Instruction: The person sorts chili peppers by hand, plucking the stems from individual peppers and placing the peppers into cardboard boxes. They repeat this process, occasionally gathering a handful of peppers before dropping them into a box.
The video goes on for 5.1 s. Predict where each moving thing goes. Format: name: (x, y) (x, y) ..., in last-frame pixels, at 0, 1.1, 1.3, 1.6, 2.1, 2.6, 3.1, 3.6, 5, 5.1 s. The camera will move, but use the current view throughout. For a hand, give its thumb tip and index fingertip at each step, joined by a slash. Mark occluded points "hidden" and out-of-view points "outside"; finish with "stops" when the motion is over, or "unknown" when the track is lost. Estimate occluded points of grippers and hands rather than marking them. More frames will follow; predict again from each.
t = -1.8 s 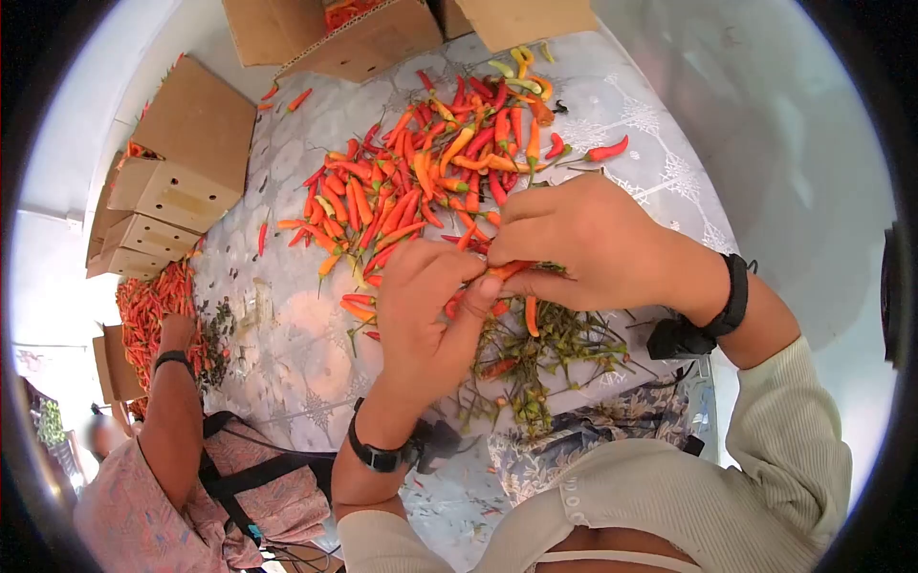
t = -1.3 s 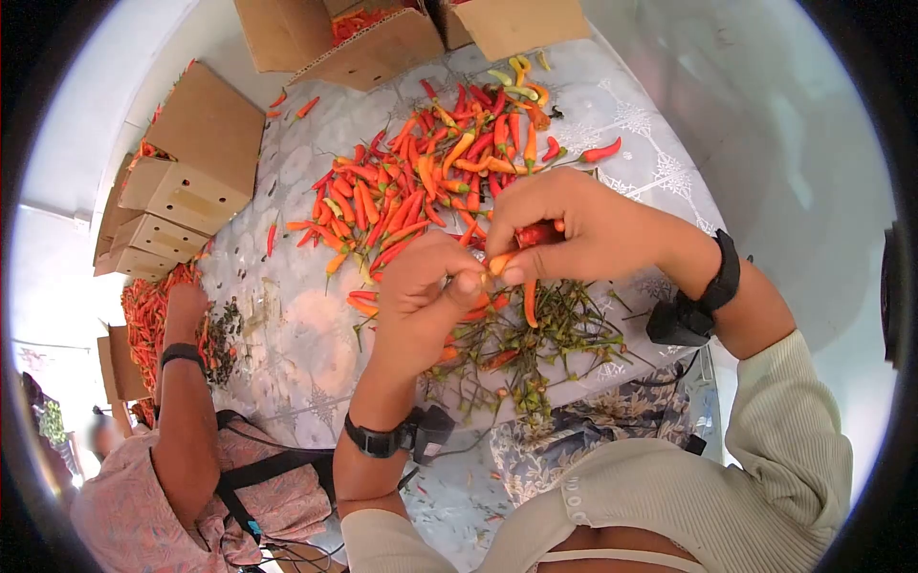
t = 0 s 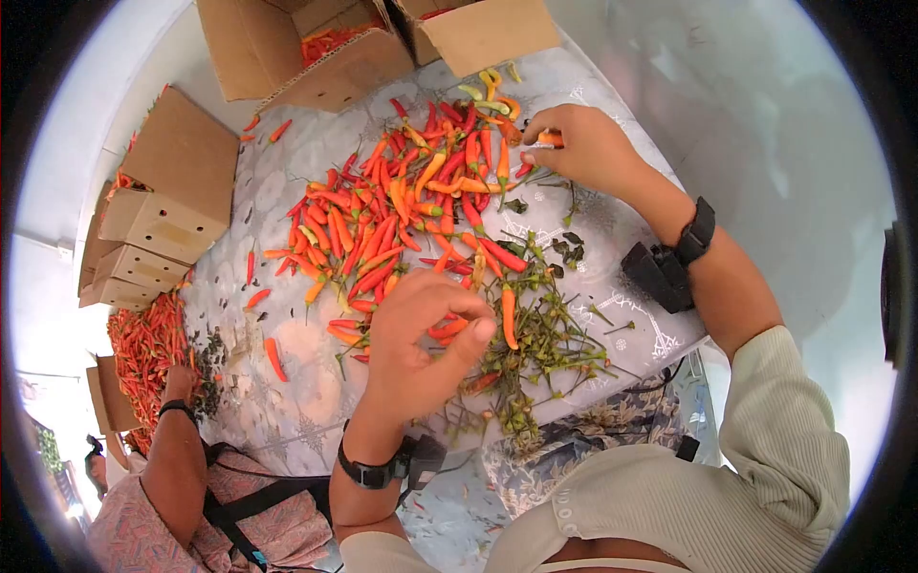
handful of red and orange chilies: (549, 139) (493, 279) (495, 276) (488, 292) (491, 294) (536, 164) (539, 168) (503, 236) (576, 152) (573, 157)
small curved red chili: (535, 196) (535, 196) (535, 196) (535, 196) (535, 196) (513, 221) (488, 249) (459, 282) hidden hidden
plump red chili pepper: (573, 164) (573, 164) (573, 164) (573, 164) (573, 164) (573, 164) (573, 164) (573, 164) (567, 176) (563, 181)
left hand: (490, 325)/(479, 316) (461, 282)/(443, 270) (461, 279)/(447, 279) (468, 302)/(452, 307) (459, 311)/(449, 319) (466, 338)/(453, 328) (487, 343)/(476, 320) (486, 309)/(458, 281) (477, 296)/(467, 291) (479, 295)/(466, 289)
right hand: (535, 155)/(537, 143) (481, 293)/(468, 274) (475, 297)/(479, 265) (478, 324)/(485, 286) (475, 342)/(477, 298) (509, 197)/(522, 186) (513, 199)/(516, 186) (469, 285)/(470, 265) (575, 186)/(570, 169) (566, 185)/(563, 169)

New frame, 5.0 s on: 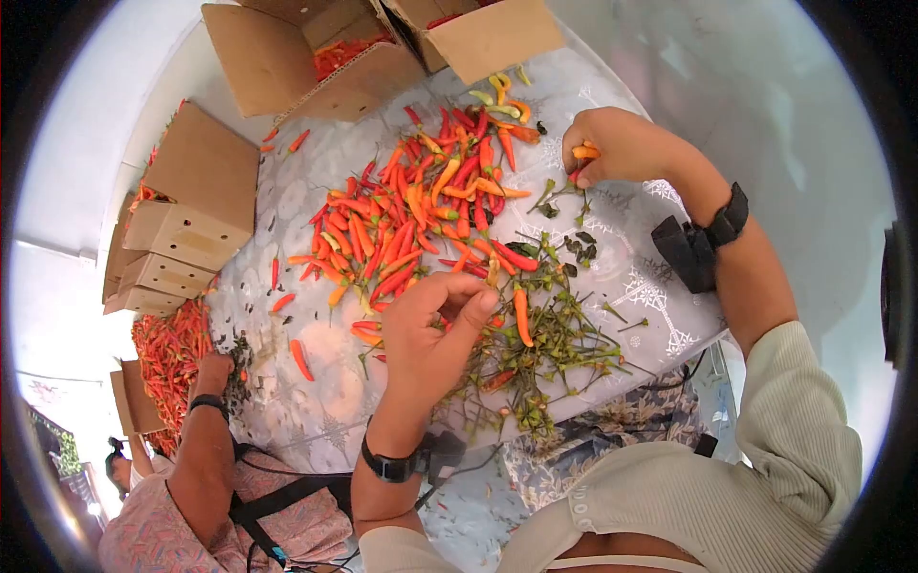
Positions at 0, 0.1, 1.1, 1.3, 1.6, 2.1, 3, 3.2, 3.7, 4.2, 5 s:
handful of red and orange chilies: (585, 152) (582, 157) (522, 258) (525, 268) (527, 285) (521, 202) (519, 251) (519, 255) (552, 253) (547, 177) (528, 184)
plump red chili pepper: (577, 176) (572, 181) (500, 286) (502, 295) (508, 324) hidden hidden hidden hidden hidden hidden
long yellow-orange chili: (498, 189) (498, 189) (498, 189) (498, 189) (498, 189) (498, 189) (498, 189) (498, 189) (498, 189) (452, 197) hidden
left hand: (491, 296)/(481, 291) (492, 294)/(481, 289) (483, 299)/(473, 287) (489, 306)/(479, 295) (495, 335)/(488, 327) (492, 380)/(486, 359) (476, 288)/(462, 271) (476, 289)/(463, 275) (490, 300)/(476, 286) (472, 287)/(452, 274) (470, 280)/(458, 272)
right hand: (585, 185)/(580, 169) (577, 185)/(573, 170) (502, 316)/(505, 280) (506, 325)/(506, 288) (515, 350)/(513, 327) (492, 240)/(497, 239) (490, 278)/(490, 257) (486, 283)/(489, 265) (548, 299)/(534, 274) (486, 201)/(484, 179) (507, 209)/(522, 185)

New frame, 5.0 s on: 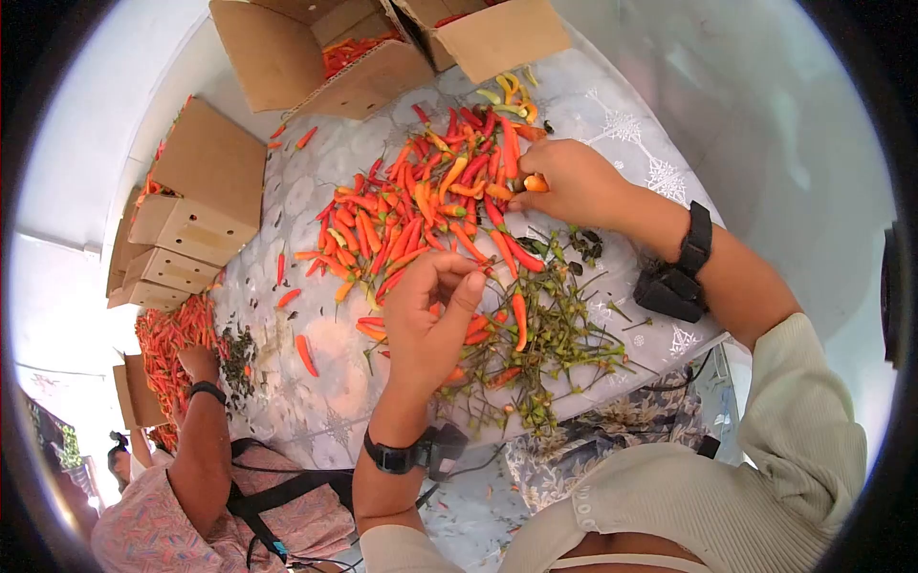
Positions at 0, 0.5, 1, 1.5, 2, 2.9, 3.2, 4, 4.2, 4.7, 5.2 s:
handful of red and orange chilies: (535, 183) (526, 250) (524, 279) (520, 266) (719, 118) (804, 252) (691, 175) (531, 305) (533, 308) (539, 234) (537, 230)
long red chili pepper: (509, 149) (469, 217) (469, 250) (426, 239) (401, 241) (471, 241) (510, 266) (505, 307) (506, 311) hidden hidden
short orange chili: (498, 192) (469, 274) (476, 318) (470, 296) (636, 99) hidden hidden hidden hidden hidden hidden
left hand: (477, 277)/(464, 269) (473, 283)/(453, 260) (456, 275)/(445, 263) (449, 267)/(445, 249) (422, 263)/(414, 243) (459, 268)/(452, 248) (473, 275)/(471, 260) (501, 308)/(490, 314) (496, 310)/(488, 318) (470, 317)/(476, 317) (494, 290)/(484, 286)
right hand: (514, 208)/(529, 184) (493, 288)/(497, 271) (507, 315)/(511, 297) (501, 302)/(507, 279) (663, 111)/(654, 106) (780, 245)/(778, 241) (641, 193)/(639, 177) (511, 328)/(524, 301) (509, 330)/(518, 305) (498, 268)/(508, 243) (522, 248)/(538, 237)

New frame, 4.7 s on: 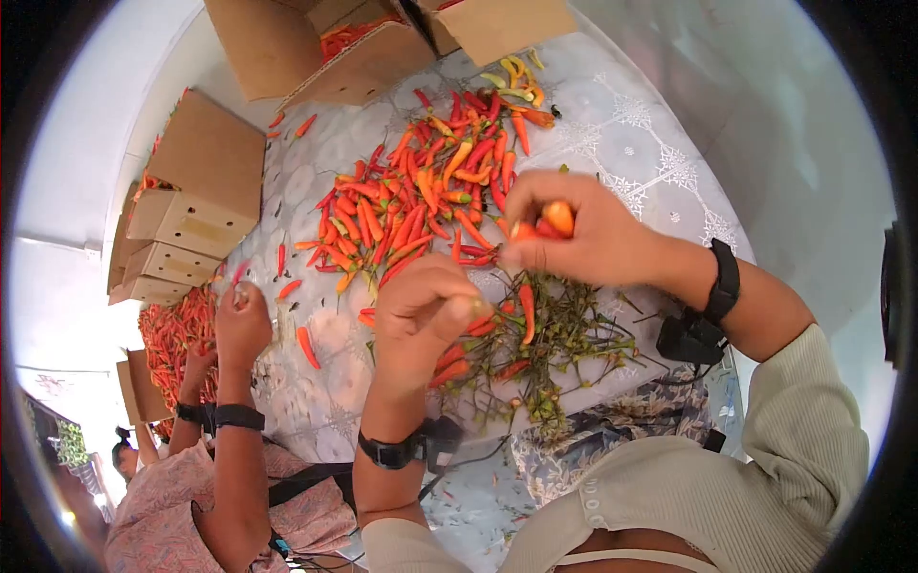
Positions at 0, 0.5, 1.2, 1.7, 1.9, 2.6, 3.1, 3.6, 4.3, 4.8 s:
handful of red and orange chilies: (549, 222) (546, 217) (551, 286) (535, 279) (540, 291) (539, 232) (532, 213) (536, 235) (575, 194) (535, 272)
slender red chili: (503, 229) (503, 229) (477, 227) (499, 281) (514, 294) hidden hidden hidden hidden hidden
tapered red chili: hidden hidden hidden hidden hidden hidden (533, 253) (519, 247) (496, 238) (503, 274)
left hand: (478, 310)/(483, 309) (501, 281)/(491, 276) (490, 267)/(491, 253) (505, 281)/(493, 299) (511, 297)/(495, 314) (507, 288)/(502, 279) (506, 284)/(498, 279) (503, 276)/(495, 272) (487, 264)/(484, 248) (502, 278)/(496, 288)
right hand: (506, 258)/(517, 231) (530, 236)/(546, 225) (512, 293)/(521, 270) (515, 308)/(514, 272) (517, 323)/(516, 292) (521, 259)/(523, 226) (517, 236)/(527, 212) (526, 250)/(533, 228) (517, 197)/(538, 185) (521, 283)/(507, 261)

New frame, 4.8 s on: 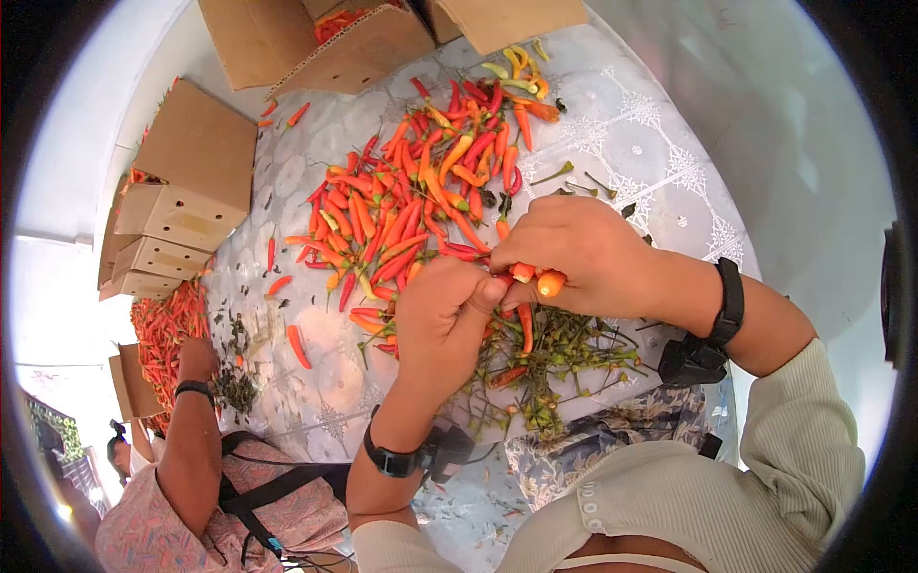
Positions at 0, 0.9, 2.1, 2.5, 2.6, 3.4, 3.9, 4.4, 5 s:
handful of red and orange chilies: (538, 278) (571, 130) hidden hidden hidden hidden hidden hidden hidden
pile of chili peppers: (410, 188) (410, 188) (410, 188) (410, 188) (410, 188) (397, 229) (431, 200) (443, 187) (443, 187)
left hand: (503, 284)/(495, 292) (431, 294)/(452, 314) (538, 366)/(516, 362) (575, 440)/(568, 414) (566, 416)/(558, 385) (467, 371)/(363, 317) (409, 236)/(385, 219) (369, 212)/(364, 204) (414, 225)/(408, 225)
right hand: (522, 289)/(508, 266) (523, 124)/(530, 133) unknown

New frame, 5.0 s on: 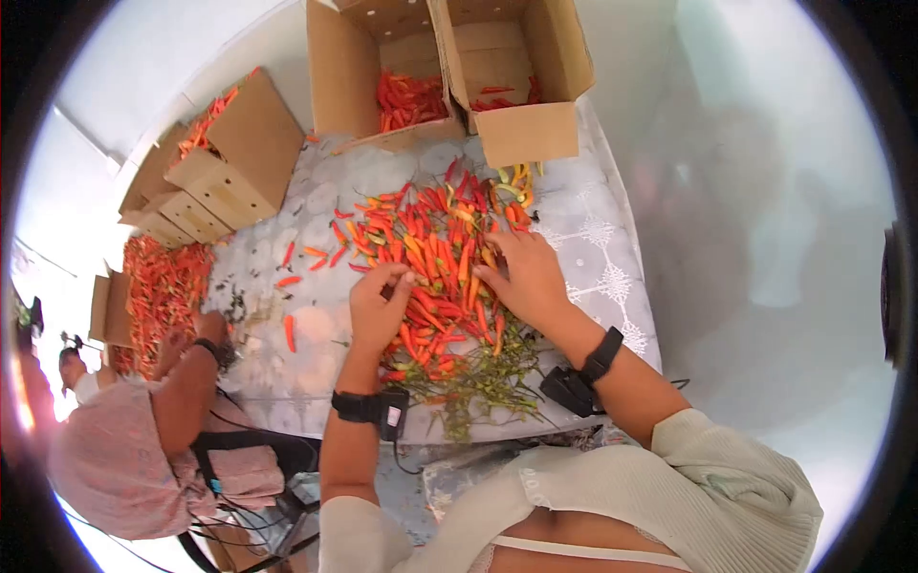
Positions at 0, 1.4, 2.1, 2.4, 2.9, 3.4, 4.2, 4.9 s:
small bunch of orange chilies: hidden (454, 318) (480, 276) (478, 285) (474, 299) (471, 313) (473, 305) (488, 280)
left hand: (409, 274)/(405, 273) (441, 322)/(437, 316) (438, 312)/(430, 312) (446, 311)/(437, 305) (448, 305)/(434, 285) (445, 312)/(442, 303) (439, 316)/(433, 315) (445, 318)/(441, 293)
right hand: (482, 271)/(493, 247) (453, 330)/(454, 311) (468, 289)/(469, 271) (486, 286)/(470, 269) (476, 297)/(468, 287) (466, 313)/(460, 301) (451, 318)/(453, 306) (468, 291)/(484, 277)

